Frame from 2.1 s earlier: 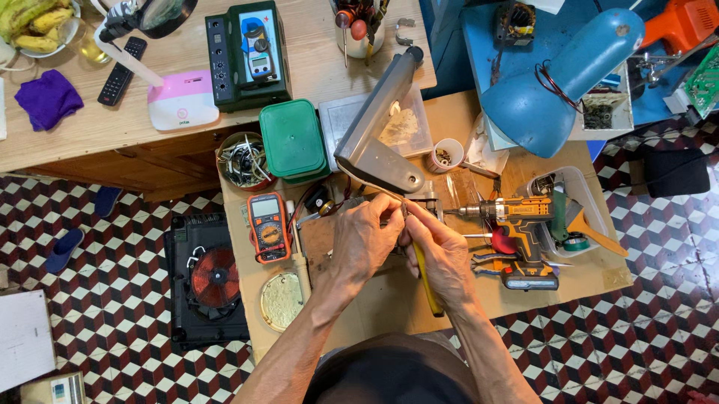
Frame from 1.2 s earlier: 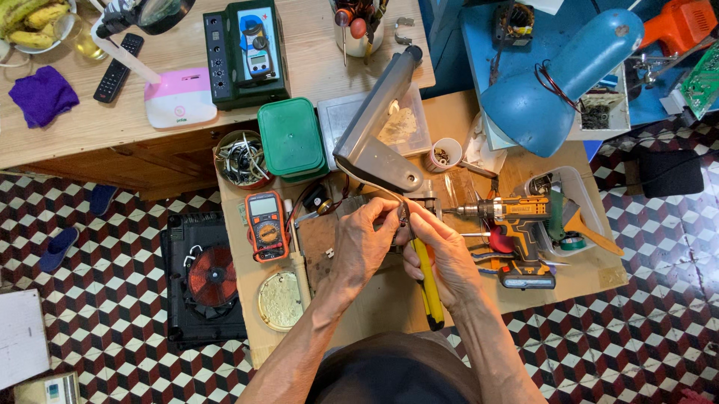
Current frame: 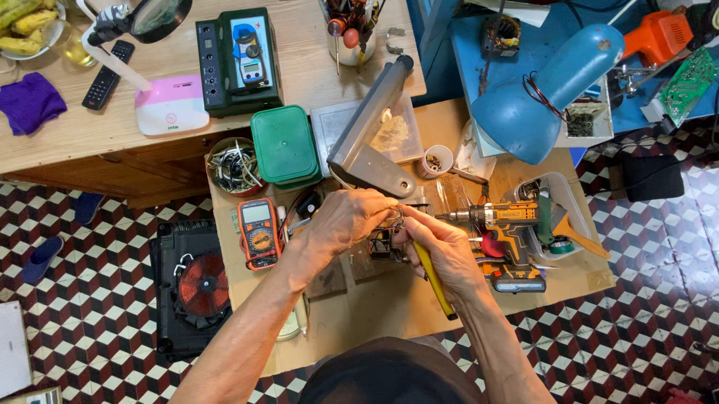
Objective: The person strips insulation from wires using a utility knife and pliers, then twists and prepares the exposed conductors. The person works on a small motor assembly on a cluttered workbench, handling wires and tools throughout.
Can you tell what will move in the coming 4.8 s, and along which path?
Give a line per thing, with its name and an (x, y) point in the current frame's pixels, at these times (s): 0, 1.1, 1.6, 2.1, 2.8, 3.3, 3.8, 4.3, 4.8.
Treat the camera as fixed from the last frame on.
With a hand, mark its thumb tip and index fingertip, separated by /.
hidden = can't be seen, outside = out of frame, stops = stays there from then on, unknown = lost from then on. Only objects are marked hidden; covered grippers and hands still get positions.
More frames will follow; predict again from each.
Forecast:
yellow utility knife: (430, 273) (438, 261) (457, 239) (431, 244) (428, 244) (423, 247) (444, 251) (420, 237) (405, 243)
thin cream-colored cable: (343, 184) (399, 203) (394, 201) (399, 194) (405, 191) (404, 187) (393, 182) (387, 167) (385, 178)
left hand: (388, 213)/(396, 200) (395, 204)/(392, 199) (386, 207)/(387, 200) (389, 199)/(392, 190) (396, 198)/(398, 189) (397, 191)/(400, 183) (395, 186)/(392, 175) (388, 182)/(384, 174) (383, 187)/(381, 181)
right hand: (414, 223)/(402, 208) (412, 215)/(403, 203) (439, 183)/(426, 181) (418, 193)/(411, 196) (425, 194)/(418, 193) (418, 197)/(412, 190) (441, 184)/(421, 184) (424, 192)/(408, 177) (408, 195)/(390, 179)

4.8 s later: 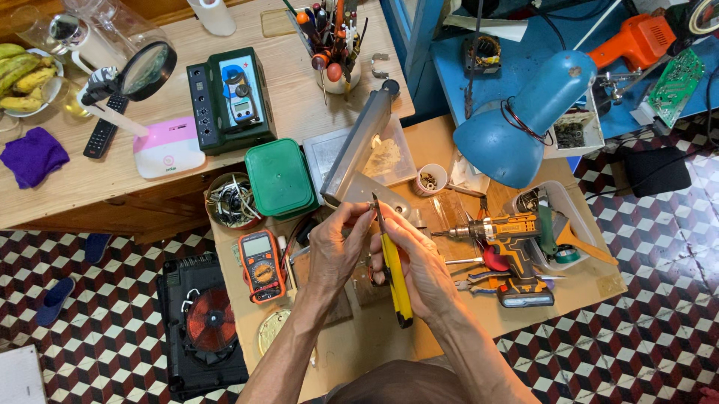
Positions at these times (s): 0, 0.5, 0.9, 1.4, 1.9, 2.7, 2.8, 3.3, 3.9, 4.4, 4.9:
yellow utility knife: (394, 270) (384, 279) (390, 281) (399, 280) (411, 285) (409, 283) (407, 280) (407, 280) (392, 276) (429, 325) (430, 307)
thin cream-colored cable: (370, 205) (338, 206) (335, 210) (343, 209) (349, 208) (352, 209) (351, 208) (344, 202) (344, 203) (359, 206) (353, 212)
left hand: (369, 215)/(366, 208) (356, 220)/(366, 214) (356, 221)/(364, 224) (367, 219)/(374, 216) (377, 224)/(380, 214) (391, 222)/(390, 212) (391, 218)/(391, 210) (374, 206)/(382, 212) (371, 207)/(381, 215) (374, 211)/(377, 210) (394, 220)/(392, 212)
right hand: (393, 223)/(376, 206) (372, 233)/(359, 212) (380, 236)/(371, 214) (400, 236)/(380, 215) (407, 238)/(390, 218) (408, 237)/(398, 216) (407, 232)/(396, 213) (403, 237)/(400, 210) (388, 236)/(391, 208) (442, 280)/(423, 260) (437, 311)/(457, 301)

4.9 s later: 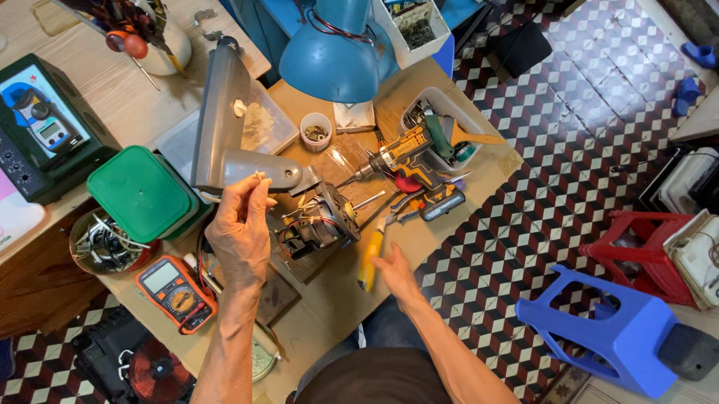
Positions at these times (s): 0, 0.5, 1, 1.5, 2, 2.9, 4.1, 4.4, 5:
yellow utility knife: (372, 256) (345, 260) stops
orange and black cordless drill: (409, 160) (405, 161) (444, 163) (484, 72) (439, 87) (435, 80) stops
thin cream-colored cable: (213, 198) (222, 201) (244, 182) (263, 177) (259, 171) (248, 177) (232, 201) (196, 202) (246, 207)
left hand: (263, 187)/(260, 180) (266, 201)/(261, 192) (269, 187)/(261, 182) (289, 182)/(282, 180) (289, 189)/(283, 187) (283, 181)/(276, 183) (275, 191)/(267, 187) (238, 200)/(243, 197) (310, 187)/(305, 183)
right hand: (375, 256)/(390, 238) (423, 189)/(432, 175) (450, 195)/(457, 184) (485, 97)/(493, 92) (441, 93)/(438, 76) (414, 201)/(415, 183) (277, 186)/(281, 182) (233, 118)/(239, 143) (143, 31)/(152, 29)

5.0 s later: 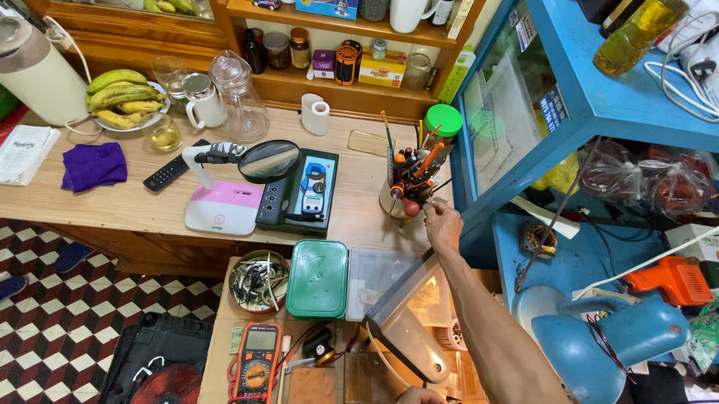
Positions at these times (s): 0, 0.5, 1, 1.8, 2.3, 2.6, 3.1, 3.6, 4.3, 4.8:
yellow-handled long-nose pliers: hidden (431, 207) outside outside outside outside outside outside outside (494, 402)
thin cream-colored cable: (384, 359) (382, 362) (391, 362) (414, 377) (412, 377) (409, 375) (409, 372) (408, 371) (402, 359) (401, 355)
left hand: (447, 400)/(445, 391) (436, 397)/(431, 390) (443, 396)/(439, 389) (465, 396)/(457, 390) (462, 396)/(454, 388) (458, 393)/(452, 386) (450, 393)/(449, 384) (449, 392)/(448, 384) (457, 389)/(452, 383) (454, 384)/(454, 380)
right hand: (427, 206)/(430, 205) (441, 200)/(443, 199) outside outside outside outside outside outside outside outside

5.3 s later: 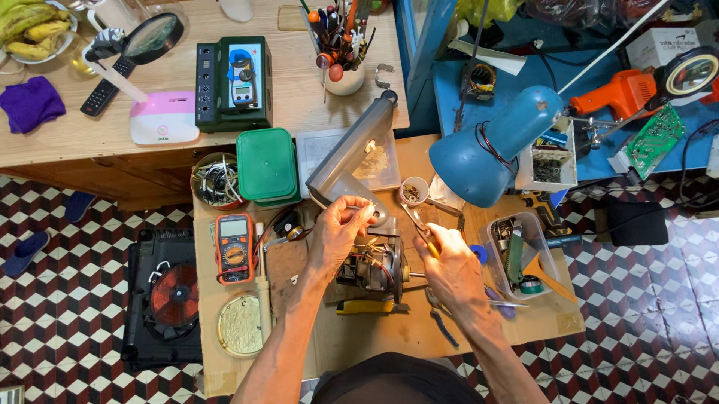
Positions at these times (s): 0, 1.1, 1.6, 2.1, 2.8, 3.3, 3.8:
yellow-handled long-nose pliers: (422, 230) (399, 231) (402, 228) (406, 243) (436, 299) (451, 327) (451, 320)
thin cream-colored cable: (319, 202) (322, 202) (325, 200) (323, 198) (339, 200) (326, 217) (328, 221)
left hand: (370, 209)/(370, 209) (371, 213)/(374, 210) (375, 209)/(377, 207) (369, 219)/(368, 215) (365, 227)/(371, 218) (369, 232)/(373, 231) (377, 231)/(376, 232)
right hand: (419, 242)/(432, 225) (392, 241)/(410, 220) (396, 240)/(412, 221) (405, 255)/(413, 244) (485, 272)/(487, 282) (450, 306)/(462, 308) (464, 270)/(466, 261)

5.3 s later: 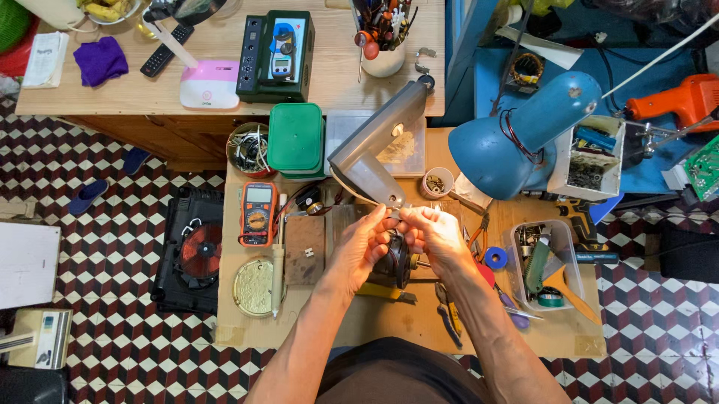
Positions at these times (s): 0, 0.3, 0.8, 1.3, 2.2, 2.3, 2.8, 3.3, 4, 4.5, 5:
right hand: (407, 214)/(405, 220) (407, 210)/(401, 218) (392, 215)/(400, 208) (400, 212)/(402, 208) (396, 216)/(400, 209) (396, 216)/(399, 209) (400, 217)/(402, 213) (399, 212)/(395, 216) (395, 220)/(397, 212) (392, 226)/(396, 213) (397, 218)/(391, 222)

